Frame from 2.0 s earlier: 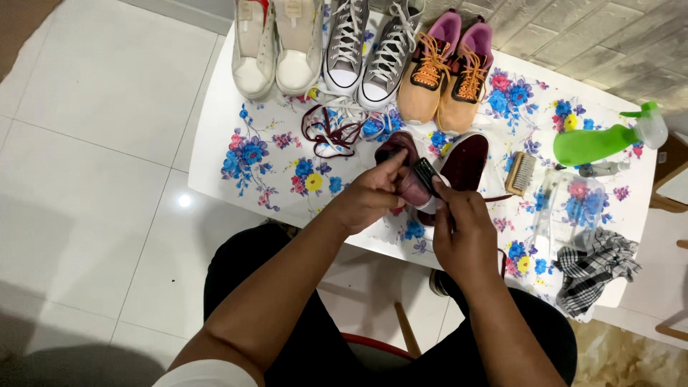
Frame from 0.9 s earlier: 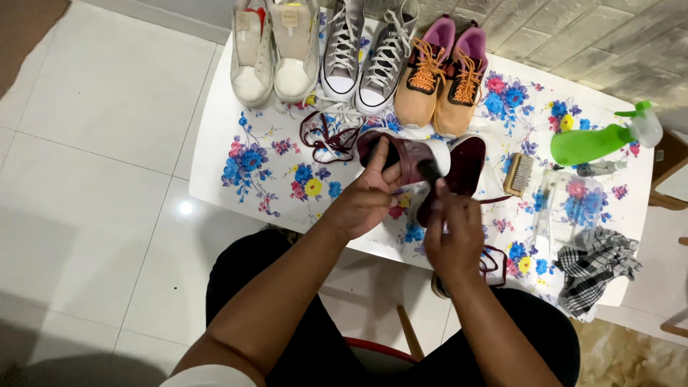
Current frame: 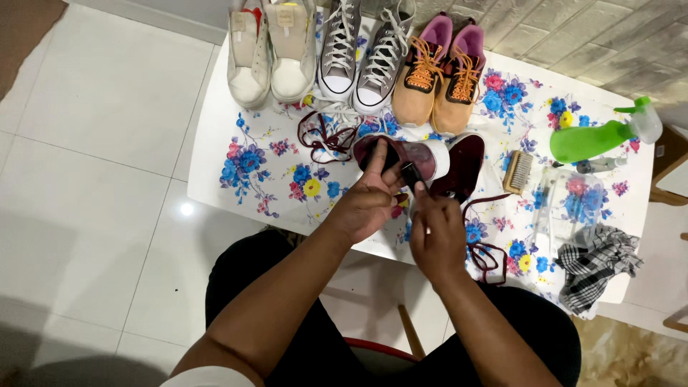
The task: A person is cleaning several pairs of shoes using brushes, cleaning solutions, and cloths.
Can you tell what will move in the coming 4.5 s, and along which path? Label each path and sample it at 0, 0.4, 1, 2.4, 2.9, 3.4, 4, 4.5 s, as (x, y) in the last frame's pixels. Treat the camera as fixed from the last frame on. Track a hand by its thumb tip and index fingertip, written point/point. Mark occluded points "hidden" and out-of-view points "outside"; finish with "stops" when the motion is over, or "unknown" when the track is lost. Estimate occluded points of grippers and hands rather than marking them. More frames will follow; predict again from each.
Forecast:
maroon sneaker with white sole: (402, 161) (401, 161) (384, 168) (388, 186) (388, 186) (383, 182) (367, 171) (338, 191)
black handled brush: (416, 185) (445, 172) (437, 190) (393, 210) stops
black and white checkered cloth: (597, 266) (597, 266) (597, 266) (650, 274) (651, 280) (610, 273) (338, 237) (343, 185)
left hand: (395, 203)/(385, 139) (398, 204)/(391, 135) (378, 151)/(379, 160) (411, 227)/(412, 231) (453, 255)/(455, 251) (375, 218)/(372, 209) (330, 198)/(330, 198) (346, 181)/(359, 180)
right hand: (422, 209)/(417, 187) (452, 196)/(449, 169) (446, 203)/(444, 189) (602, 269)/(645, 273) (589, 271)/(610, 269) (581, 254)/(590, 237) (370, 225)/(377, 204) (348, 217)/(349, 185)

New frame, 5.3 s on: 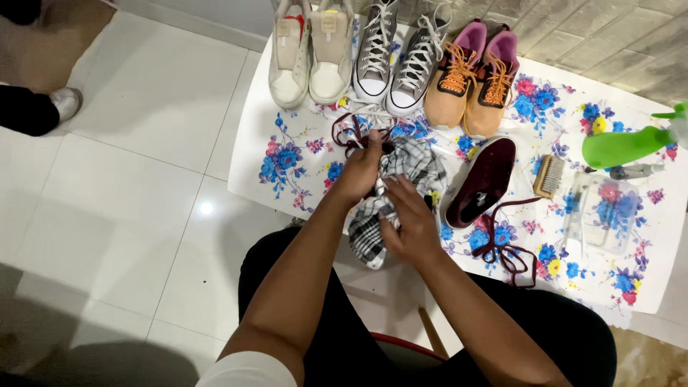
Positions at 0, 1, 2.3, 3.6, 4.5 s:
maroon sneaker with white sole: (378, 172) (379, 178) hidden (380, 188) (389, 167)
black and white checkered cloth: (396, 193) (408, 171) (401, 180) (410, 151) (488, 166)
left hand: (374, 137)/(390, 166) (372, 129)/(384, 173) (377, 124)/(391, 169) (389, 155)/(384, 174) (366, 129)/(368, 161)
right hand: (380, 212)/(382, 188) (388, 205)/(396, 171) (384, 207)/(390, 171) (409, 176)/(414, 157) (523, 168)/(515, 163)

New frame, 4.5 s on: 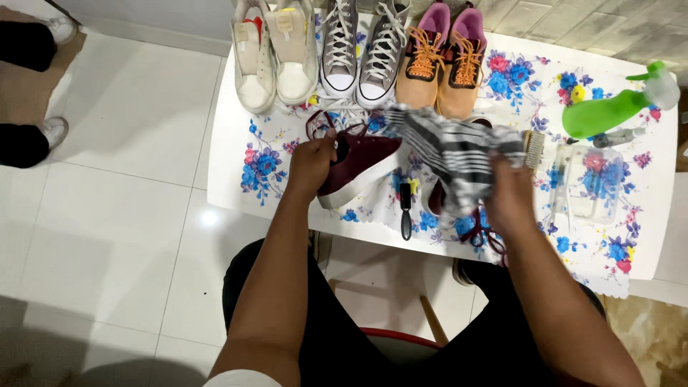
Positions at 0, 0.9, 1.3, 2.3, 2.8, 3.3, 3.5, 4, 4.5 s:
maroon sneaker with white sole: (360, 164) (379, 184) (356, 199) (394, 173) (395, 181) stops
black handled brush: (405, 211) (405, 211) (403, 206) (606, 249) outside outside (681, 216) (587, 175) (591, 172)
black and white checkered cloth: (457, 153) (611, 235) (611, 235) (582, 231) (633, 249) (622, 237) (637, 231) stops
left hand: (330, 128)/(337, 160) (397, 205)/(372, 202) (369, 200)/(351, 220) (421, 190)/(404, 204) (498, 280)/(480, 292) (551, 307)/(540, 307) (521, 301)/(510, 307) (488, 293)/(478, 296) (481, 290)/(472, 292)
right hand: (493, 151)/(486, 146) (487, 232)/(486, 231) (394, 228)/(407, 218) (577, 250)/(605, 245) (660, 274)/(663, 274) (640, 242)/(665, 245) (644, 244)/(674, 220) (573, 213)/(577, 175) (573, 204)/(581, 174)

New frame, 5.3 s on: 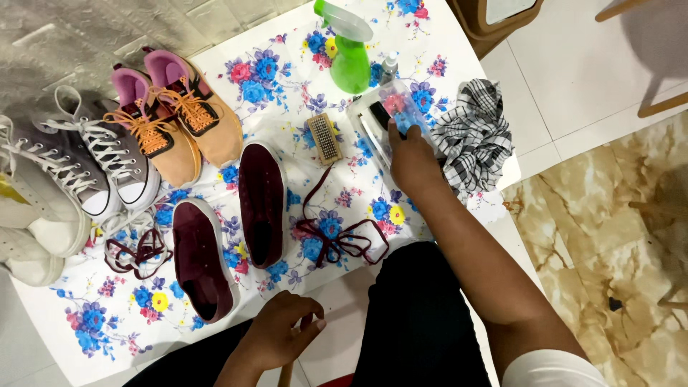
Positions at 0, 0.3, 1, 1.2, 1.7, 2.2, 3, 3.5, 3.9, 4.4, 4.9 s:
maroon sneaker with white sole: (203, 261) (203, 261) (203, 261) (203, 261) (203, 261) (209, 256) (191, 296) (204, 292) (207, 294) (200, 289) (184, 289)
black handled brush: (387, 121) (391, 122) (417, 128) (415, 131) (410, 140) (355, 185) (165, 305) (175, 302) (182, 316) (178, 327) (165, 295)
left hand: (322, 321)/(322, 322) (325, 317)/(324, 322) (323, 318)/(323, 321) (303, 312)/(303, 317) (204, 309)/(197, 295) (218, 319)/(213, 308) (163, 312)/(154, 299) (172, 310)/(167, 299) (176, 310)/(174, 295) (166, 308)/(159, 292) (144, 305)/(137, 279)
right hand: (406, 161)/(394, 121) (407, 156)/(399, 119) (435, 139)/(420, 133) (426, 145)/(414, 141) (422, 154)/(408, 160) (355, 203)/(346, 193) (200, 316)/(157, 298) (212, 313)/(163, 303) (213, 331)/(181, 313) (209, 326)/(161, 325) (201, 296)/(150, 297)

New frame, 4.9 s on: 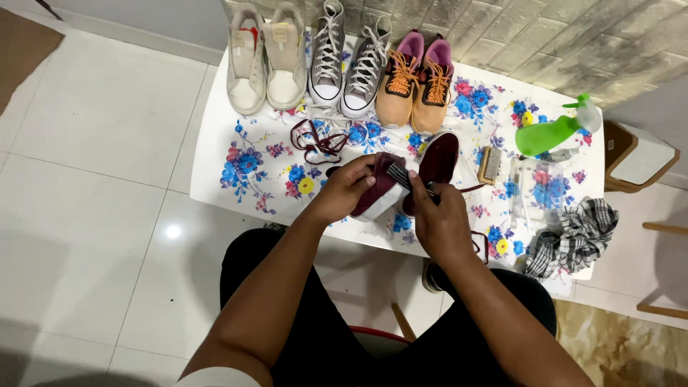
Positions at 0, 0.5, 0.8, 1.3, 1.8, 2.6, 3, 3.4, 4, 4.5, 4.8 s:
maroon sneaker with white sole: (376, 188) (375, 187) (378, 186) (376, 181) (371, 182) (368, 181) (371, 180) (374, 182) (379, 172) stops
black handled brush: (409, 181) (400, 179) (401, 177) (402, 174) (402, 168) (385, 182) (388, 163) (394, 147) (400, 156) (387, 174) (394, 164)
left hand: (374, 177)/(388, 159) (369, 182)/(383, 161) (367, 183)/(380, 157) (369, 175)/(383, 148) (368, 176)/(375, 148) (366, 172)/(363, 148) (371, 170)/(369, 145) (375, 175)/(374, 149) (375, 177)/(381, 154) (371, 177)/(378, 157) (369, 172)/(375, 148)
right hand: (423, 198)/(411, 174) (412, 197)/(402, 174) (410, 197)/(402, 173) (411, 192)/(406, 167) (404, 188)/(405, 164) (387, 209)/(383, 183) (388, 187)/(394, 160) (396, 175)/(403, 143) (403, 185)/(409, 151) (395, 203)/(394, 171) (399, 185)/(397, 156)

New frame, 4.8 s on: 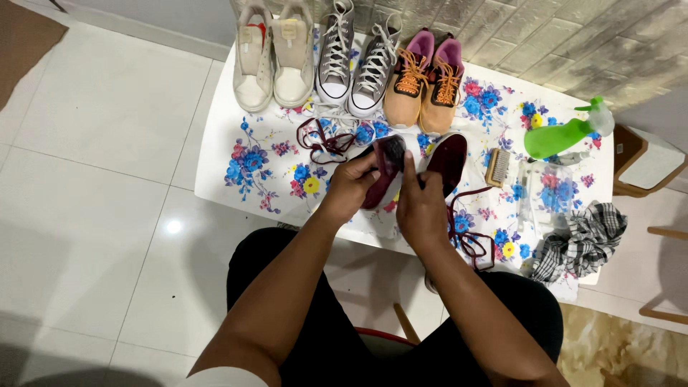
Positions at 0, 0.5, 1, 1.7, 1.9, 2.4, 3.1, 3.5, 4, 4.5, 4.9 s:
maroon sneaker with white sole: (386, 172) (381, 169) (377, 167) (380, 182) (376, 177) (376, 178) (381, 184) stops
black handled brush: (405, 164) (392, 177) (388, 186) (398, 159) (391, 171) (388, 169) (396, 184) (398, 181) (400, 167) (389, 162) (395, 180)
left hand: (379, 171)/(386, 148) (375, 168)/(381, 143) (373, 163)/(386, 154) (377, 175)/(388, 159) (375, 174)/(382, 158) (376, 174)/(386, 160) (378, 179)/(389, 167) (380, 177)/(394, 166) (381, 181)/(396, 170) (381, 180)/(392, 168) (380, 178)/(391, 165)
right hand: (409, 185)/(410, 156) (407, 196)/(394, 170) (405, 197)/(391, 178) (401, 184)/(407, 157) (393, 194)/(398, 167) (391, 194)/(397, 165) (410, 203)/(397, 178) (410, 202)/(399, 174) (412, 191)/(401, 162) (396, 192)/(393, 163) (400, 210)/(402, 181)

